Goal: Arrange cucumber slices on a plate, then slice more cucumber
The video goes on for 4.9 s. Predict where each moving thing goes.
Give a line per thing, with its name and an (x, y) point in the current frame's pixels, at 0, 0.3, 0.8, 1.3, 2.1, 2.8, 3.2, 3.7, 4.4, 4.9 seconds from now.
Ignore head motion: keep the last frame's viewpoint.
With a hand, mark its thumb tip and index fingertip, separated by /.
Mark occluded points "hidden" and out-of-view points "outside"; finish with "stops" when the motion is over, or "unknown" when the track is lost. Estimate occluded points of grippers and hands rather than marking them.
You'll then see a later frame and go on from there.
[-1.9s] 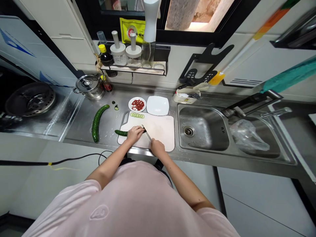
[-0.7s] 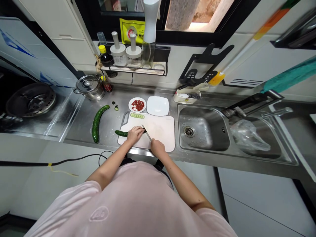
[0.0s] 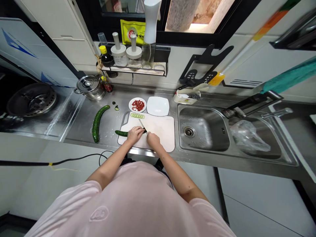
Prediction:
kitchen knife: (145, 128) (147, 132) (147, 131) (146, 131) (151, 139) (159, 139) stops
cucumber slice: hidden hidden hidden hidden hidden (151, 130) (150, 128) (144, 118) stops
left hand: (143, 132)/(145, 131) (143, 132)/(145, 131) (143, 132)/(145, 131) (143, 132)/(145, 131) (143, 131)/(145, 130) (149, 129)/(150, 125) (149, 127)/(149, 126) (143, 117)/(143, 117) (144, 116)/(144, 116) (143, 121)/(143, 120)
right hand: (149, 136)/(149, 136) (152, 141)/(151, 141) (152, 139)/(151, 139) (152, 139)/(150, 139) (156, 146)/(156, 147) (160, 146)/(162, 137) (163, 146)/(164, 139) (166, 146)/(167, 140) (164, 146)/(165, 140) (164, 146)/(164, 142)

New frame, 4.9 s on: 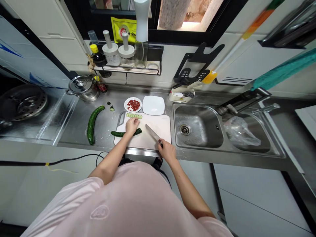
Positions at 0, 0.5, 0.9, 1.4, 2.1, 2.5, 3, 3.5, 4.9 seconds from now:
kitchen knife: (155, 136) (150, 133) (145, 133) (144, 133) (147, 137) (147, 136) (144, 132) (145, 135) (143, 132)
left hand: (139, 121)/(139, 120) (139, 130)/(140, 129) stops
right hand: (160, 145)/(160, 141) (153, 139)/(154, 141) (149, 140)/(150, 141) (149, 140)/(149, 141) (152, 145)/(151, 145) (151, 144)/(151, 144) (148, 140)/(148, 141) (150, 143)/(149, 143) (147, 139)/(147, 139)

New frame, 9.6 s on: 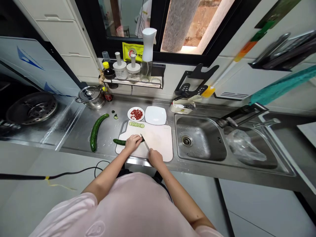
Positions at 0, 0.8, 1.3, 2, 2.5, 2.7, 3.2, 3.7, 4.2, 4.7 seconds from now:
kitchen knife: (147, 145) (145, 143) (145, 142) (146, 144) (145, 142) (143, 138) (144, 140) (145, 143) (143, 139) (145, 143)
right hand: (151, 153)/(150, 153) (150, 151)/(149, 151) (150, 150)/(148, 150) (151, 153)/(150, 152) (150, 151)/(149, 150) (148, 147)/(147, 147) (149, 148)/(148, 149) (150, 152)/(149, 152) (148, 147)/(146, 146) (150, 151)/(149, 151)

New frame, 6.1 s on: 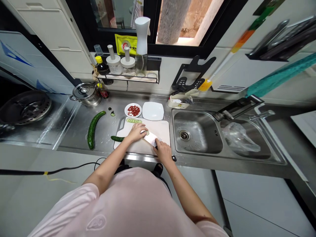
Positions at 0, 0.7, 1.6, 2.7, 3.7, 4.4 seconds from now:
partly cut cucumber: (124, 140) (124, 140) (124, 140) (114, 130) (111, 133) (111, 132)
cucumber slice: (147, 132) (142, 122) stops
left hand: (147, 133)/(148, 131) (140, 122)/(141, 121) (138, 130)/(138, 128) (119, 127)/(114, 123) (119, 126)/(114, 121) (141, 123)/(142, 120)

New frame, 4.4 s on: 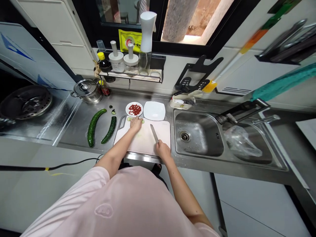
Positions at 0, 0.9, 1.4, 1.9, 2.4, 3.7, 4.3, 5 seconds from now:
kitchen knife: (155, 135) (154, 135) (146, 142) stops
cucumber slice: (143, 121) (138, 132) stops
left hand: (142, 122)/(143, 120) (138, 132)/(137, 131) (136, 131)/(135, 130) stops
right hand: (158, 144)/(158, 144) (158, 144)/(158, 144) (152, 148)/(152, 148) (151, 148)/(150, 148) (151, 150)/(150, 149) stops

